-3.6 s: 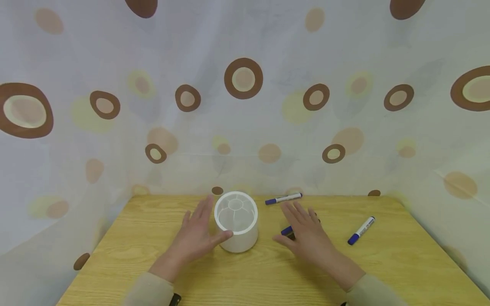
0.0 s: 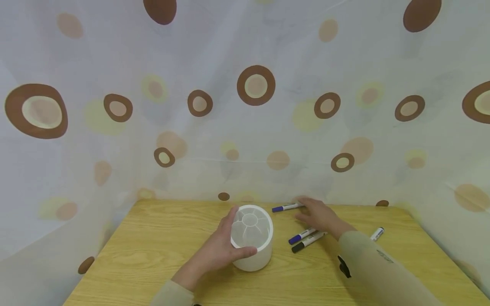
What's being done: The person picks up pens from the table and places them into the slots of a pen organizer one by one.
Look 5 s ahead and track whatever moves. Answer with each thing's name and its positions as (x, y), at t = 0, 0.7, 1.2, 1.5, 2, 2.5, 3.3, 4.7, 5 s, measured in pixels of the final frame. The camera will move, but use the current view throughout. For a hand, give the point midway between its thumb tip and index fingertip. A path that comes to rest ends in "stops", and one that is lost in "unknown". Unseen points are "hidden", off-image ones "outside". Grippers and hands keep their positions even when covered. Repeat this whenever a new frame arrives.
blue-capped white marker: (289, 207) (292, 209) (294, 211) (293, 210) (294, 206) (293, 201) (282, 192) (263, 194) (261, 196)
right hand: (300, 205) (303, 206) (311, 213) (310, 210) (306, 202) (305, 192) (295, 182) (275, 182) (270, 184)

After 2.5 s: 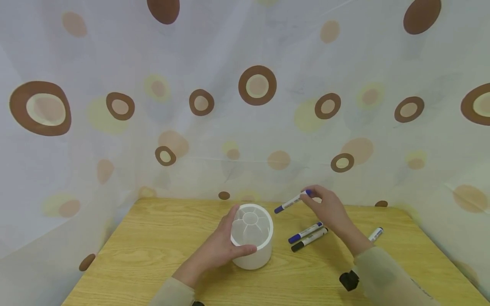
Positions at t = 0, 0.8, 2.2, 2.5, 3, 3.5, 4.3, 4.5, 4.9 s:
blue-capped white marker: (293, 201) (283, 192) (264, 194) (261, 196) (257, 200) (242, 205) stops
right hand: (305, 192) (295, 181) (275, 181) (270, 183) (265, 188) (273, 189) (304, 206) (307, 208) (314, 212)

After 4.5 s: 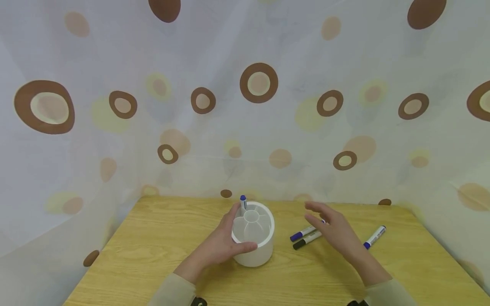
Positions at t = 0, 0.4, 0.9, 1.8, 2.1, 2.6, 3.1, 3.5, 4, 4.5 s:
black-capped white marker: (309, 239) (309, 239) (309, 239) (312, 238) (311, 240) (311, 242) (312, 242) (311, 241) (306, 228) (306, 210)
right hand: (309, 206) (316, 211) (322, 216) (326, 223) (327, 228) (328, 234) (329, 235) (329, 236) (326, 223) (325, 203)

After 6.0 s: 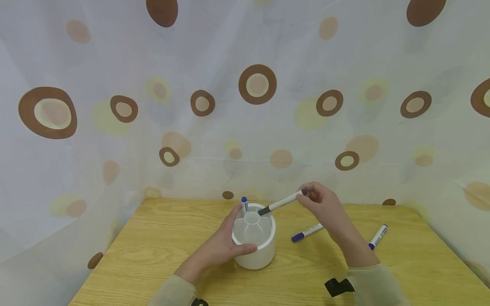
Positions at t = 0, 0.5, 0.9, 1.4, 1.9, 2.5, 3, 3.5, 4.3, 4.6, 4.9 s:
black-capped white marker: (283, 202) (279, 205) (277, 206) (260, 207) stops
right hand: (301, 193) (294, 194) (288, 194) (283, 194) (292, 195) (307, 206) (312, 210) (316, 215) (321, 219) (323, 222) (324, 224)

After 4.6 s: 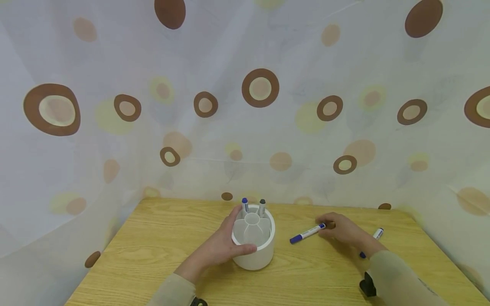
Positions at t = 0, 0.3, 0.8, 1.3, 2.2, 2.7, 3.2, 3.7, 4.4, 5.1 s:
blue-capped white marker: (308, 233) (309, 233) (307, 233) (305, 228) (303, 214) (304, 208) (304, 204) (300, 204) (292, 210) (286, 217)
right hand: (320, 223) (322, 226) (322, 227) (320, 225) (318, 212) (318, 205) (319, 202) (315, 202) (305, 207) (294, 214)

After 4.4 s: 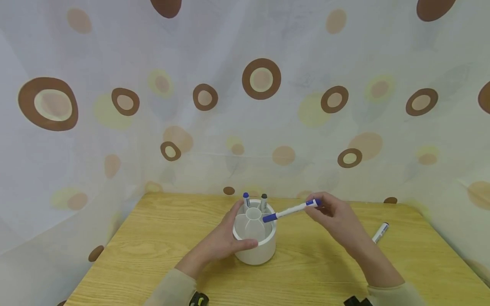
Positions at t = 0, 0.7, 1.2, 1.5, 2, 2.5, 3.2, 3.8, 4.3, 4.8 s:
blue-capped white marker: (292, 210) (285, 218) (270, 214) stops
right hand: (308, 203) (296, 210) (293, 207) (292, 207) (296, 206) (309, 211) (337, 219) (357, 220) (372, 220) (376, 217)

